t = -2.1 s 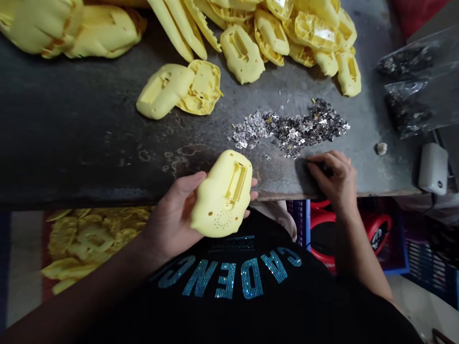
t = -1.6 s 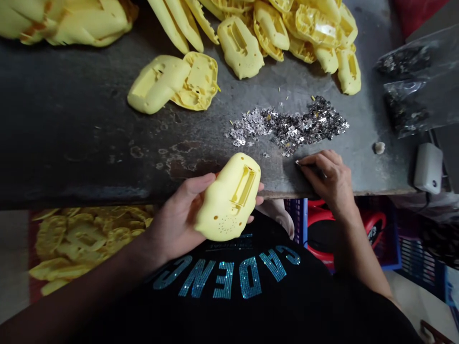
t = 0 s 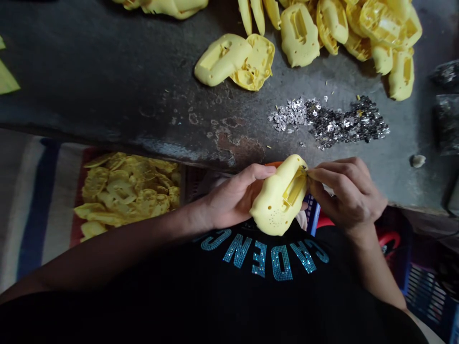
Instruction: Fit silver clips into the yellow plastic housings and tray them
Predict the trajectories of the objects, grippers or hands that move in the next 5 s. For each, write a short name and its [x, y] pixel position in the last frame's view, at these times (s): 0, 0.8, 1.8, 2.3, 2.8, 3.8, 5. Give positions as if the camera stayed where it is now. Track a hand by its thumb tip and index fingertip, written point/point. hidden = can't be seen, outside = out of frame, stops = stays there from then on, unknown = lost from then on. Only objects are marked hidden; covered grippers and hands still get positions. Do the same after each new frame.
yellow plastic housing: [280, 196] [282, 195] [263, 166] [260, 169] [273, 189] [281, 187] [240, 145]
small silver clip: hidden hidden hidden [308, 155] [293, 178] hidden hidden
left hand: [282, 166]/[303, 170] [284, 170]/[301, 157] [252, 210]/[256, 137] [246, 139]/[283, 146] [270, 156]/[299, 163] [281, 173]/[294, 157] [224, 133]/[250, 123]
right hand: [309, 180]/[300, 170] [303, 178]/[302, 160] [289, 168]/[286, 161] [304, 158]/[304, 158] [297, 184]/[293, 185] [292, 187]/[296, 157] [299, 149]/[291, 147]

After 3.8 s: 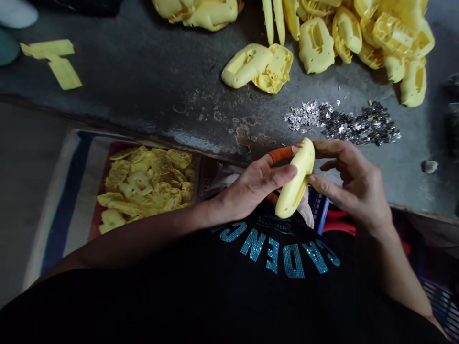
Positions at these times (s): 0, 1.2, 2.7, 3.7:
yellow plastic housing: [296, 179] [262, 138] [289, 181] [289, 181]
left hand: [300, 161]/[308, 153] [252, 125]/[269, 120] [283, 158]/[304, 161] [278, 153]/[310, 163]
right hand: [305, 180]/[311, 151] [311, 148]/[303, 146] [302, 167]/[306, 170] [310, 177]/[301, 167]

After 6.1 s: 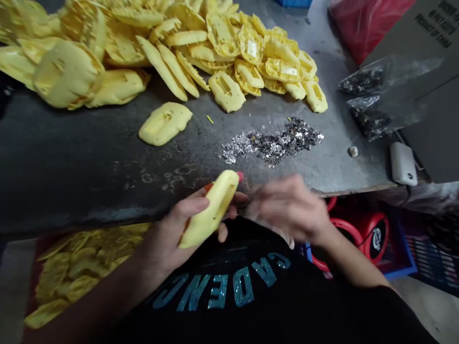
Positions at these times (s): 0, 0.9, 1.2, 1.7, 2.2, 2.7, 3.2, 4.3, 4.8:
yellow plastic housing: [211, 208] [222, 202] [223, 206] [229, 208] [239, 211] [243, 223] [245, 225] [232, 228] [177, 278]
small silver clip: hidden hidden hidden [296, 170] [291, 176] [253, 194] [253, 199] hidden hidden
left hand: [211, 198]/[237, 185] [212, 179]/[239, 181] [214, 181]/[243, 185] [222, 181]/[249, 187] [233, 183]/[260, 192] [229, 196]/[262, 192] [230, 197]/[264, 195] [212, 238]/[235, 206] unknown
right hand: [267, 204]/[253, 199] [291, 174]/[288, 171] [295, 173]/[296, 173] [303, 174]/[304, 176] [292, 182]/[292, 180] [261, 203]/[251, 203] [265, 206]/[248, 204] [239, 210]/[238, 200] [192, 238]/[199, 222]

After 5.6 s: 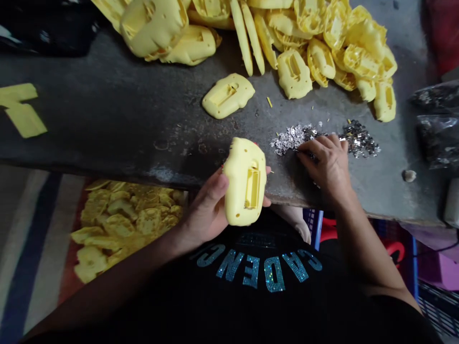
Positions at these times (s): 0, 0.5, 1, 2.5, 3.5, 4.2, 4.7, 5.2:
yellow plastic housing: [245, 182] [269, 200] [281, 209] [290, 219] [226, 176] [255, 192] [263, 198] [271, 215]
small silver clip: hidden [297, 189] [298, 202] hidden hidden hidden hidden hidden
left hand: [230, 169]/[259, 156] [262, 180]/[288, 179] [273, 184]/[297, 189] [290, 247]/[291, 189] [208, 171]/[229, 152] [244, 189]/[258, 172] [257, 190]/[272, 179] [266, 191]/[294, 189]
right hand: [299, 151]/[297, 153] [300, 197]/[301, 197] [303, 204]/[296, 209] [292, 211]/[299, 186] [277, 148]/[273, 149] [296, 206]/[288, 203] [295, 209]/[295, 212] [294, 203]/[283, 202]

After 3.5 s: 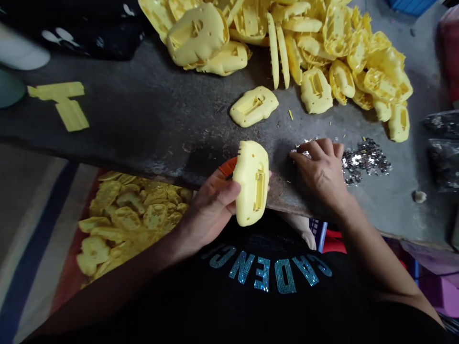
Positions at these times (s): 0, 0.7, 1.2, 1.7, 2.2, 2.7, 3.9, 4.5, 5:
yellow plastic housing: [252, 183] [278, 201] [284, 207] [290, 225] [298, 230] [295, 225] [296, 233] [302, 246] [305, 243]
small silver clip: hidden hidden hidden [313, 214] [312, 219] [309, 214] [313, 221] [317, 232] [324, 235]
left hand: [242, 179]/[253, 160] [273, 199]/[280, 182] [284, 200]/[291, 189] [292, 202]/[311, 200] [300, 210]/[312, 209] [291, 200]/[308, 202] [290, 209]/[315, 205] [304, 230]/[319, 214] [304, 230]/[317, 212]
right hand: [294, 158]/[289, 159] [307, 216]/[301, 212] [309, 220]/[309, 223] [317, 216]/[307, 214] [316, 221]/[321, 209] [315, 216]/[329, 212] [318, 224]/[312, 224] [310, 236]/[327, 240] [319, 239]/[335, 245]

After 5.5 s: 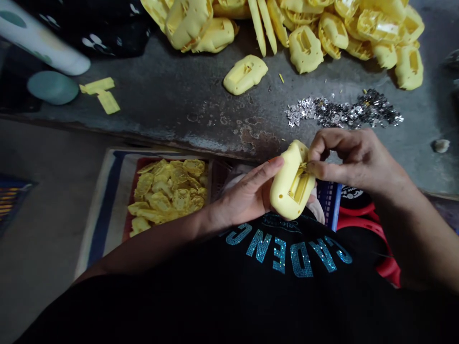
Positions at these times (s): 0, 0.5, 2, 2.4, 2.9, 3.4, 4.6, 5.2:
yellow plastic housing: [245, 75] [245, 75] [227, 75] [281, 127] [295, 174] [299, 168] [290, 173] [293, 174]
small silver clip: hidden hidden hidden hidden hidden [354, 157] [312, 153] [317, 158]
right hand: [303, 173]/[317, 170] [304, 163]/[300, 138] [250, 97]/[226, 74] [268, 170]/[265, 121] [348, 159]/[341, 150] [360, 158]/[354, 154] [319, 163]/[309, 154] [323, 166]/[316, 157]

